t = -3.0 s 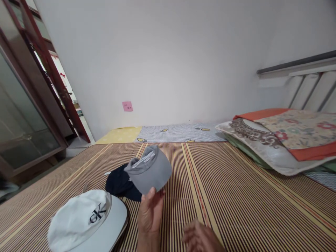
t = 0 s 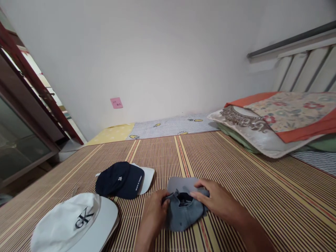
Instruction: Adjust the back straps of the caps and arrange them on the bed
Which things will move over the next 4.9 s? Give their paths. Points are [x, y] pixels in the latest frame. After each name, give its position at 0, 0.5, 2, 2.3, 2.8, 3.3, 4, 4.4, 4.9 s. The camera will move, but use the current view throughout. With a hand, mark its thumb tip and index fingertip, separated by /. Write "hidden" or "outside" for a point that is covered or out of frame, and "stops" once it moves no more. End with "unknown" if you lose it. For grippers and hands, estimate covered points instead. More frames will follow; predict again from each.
gray baseball cap: [185, 206] [189, 209] [185, 207] [184, 206] [182, 207] [184, 207] [183, 207] [184, 208] [186, 213]
left hand: [167, 202]/[173, 203] [179, 206]/[178, 207] [174, 192]/[172, 196] [175, 193]/[173, 196] [176, 195]/[176, 197] [174, 192]/[174, 197] [174, 193]/[174, 194] [175, 194]/[175, 200] [179, 196]/[179, 203]
right hand: [195, 193]/[196, 191] [201, 205]/[199, 201] [186, 182]/[184, 184] [183, 186]/[184, 188] [179, 191]/[181, 193] [182, 185]/[183, 190] [180, 190]/[184, 195] [180, 197]/[185, 200] [180, 190]/[180, 195]

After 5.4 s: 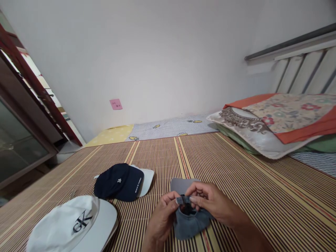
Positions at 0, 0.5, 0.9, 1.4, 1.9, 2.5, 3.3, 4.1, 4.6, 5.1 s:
gray baseball cap: [189, 214] [188, 215] [189, 215] [190, 217] [193, 218] [195, 217] stops
left hand: [181, 200]/[181, 207] [181, 199]/[183, 207] [183, 203]/[183, 207] [186, 201]/[185, 210] [189, 201]/[191, 206] [192, 205]/[191, 205] [194, 200]/[192, 203] [190, 196]/[189, 207] [188, 198]/[190, 205] [187, 196]/[187, 202]
right hand: [189, 199]/[187, 200] [189, 199]/[187, 201] [188, 201]/[188, 200] [189, 199]/[185, 200] [185, 198]/[185, 202] [188, 192]/[190, 198] [197, 197]/[196, 202] [201, 205]/[194, 206] [200, 205]/[194, 208] [195, 199]/[188, 201]

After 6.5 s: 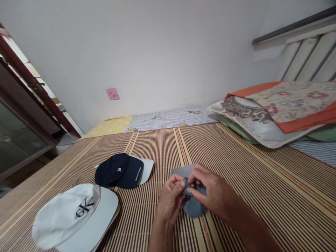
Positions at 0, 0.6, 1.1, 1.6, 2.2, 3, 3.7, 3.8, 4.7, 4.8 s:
left hand: [186, 182]/[183, 184] [185, 181]/[182, 183] [181, 181]/[183, 184] [184, 186]/[185, 189] [181, 185]/[186, 185] [184, 190]/[184, 185] [186, 191]/[184, 180] [186, 192]/[184, 181] [171, 188]/[173, 190] [171, 189]/[171, 195]
right hand: [194, 186]/[194, 187] [192, 178]/[190, 184] [189, 181]/[190, 187] [192, 183]/[190, 189] [192, 186]/[192, 188] [192, 184]/[194, 188] [196, 179]/[197, 184] [196, 178]/[197, 184] [201, 183]/[207, 190] [200, 182]/[207, 190]

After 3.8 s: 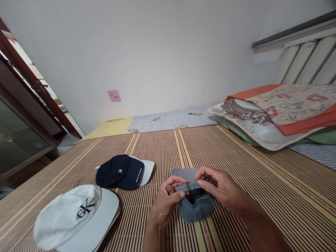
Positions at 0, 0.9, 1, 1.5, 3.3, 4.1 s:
gray baseball cap: [193, 197] [189, 196] [189, 197] [188, 203] [193, 202] [191, 199]
left hand: [187, 193]/[185, 183] [171, 190]/[174, 192] [171, 191]/[172, 196] [163, 190]/[163, 195] [158, 188]/[165, 186] [161, 174]/[171, 173]
right hand: [197, 180]/[197, 185] [201, 185]/[207, 192] [201, 184]/[207, 191] [205, 179]/[211, 189] [215, 165]/[189, 173] [216, 166]/[194, 168]

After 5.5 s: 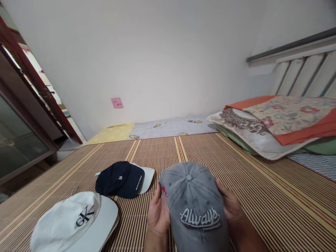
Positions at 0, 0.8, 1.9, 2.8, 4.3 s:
gray baseball cap: [194, 206] [197, 206] [201, 205] [206, 206] [205, 206]
left hand: [162, 182]/[168, 178] [164, 183]/[171, 179] [173, 188]/[174, 175] [175, 192]/[175, 178] unknown
right hand: [214, 178]/[202, 177] [211, 170]/[197, 170] [210, 181]/[207, 177] [218, 179]/[211, 171] [232, 167]/[228, 165]

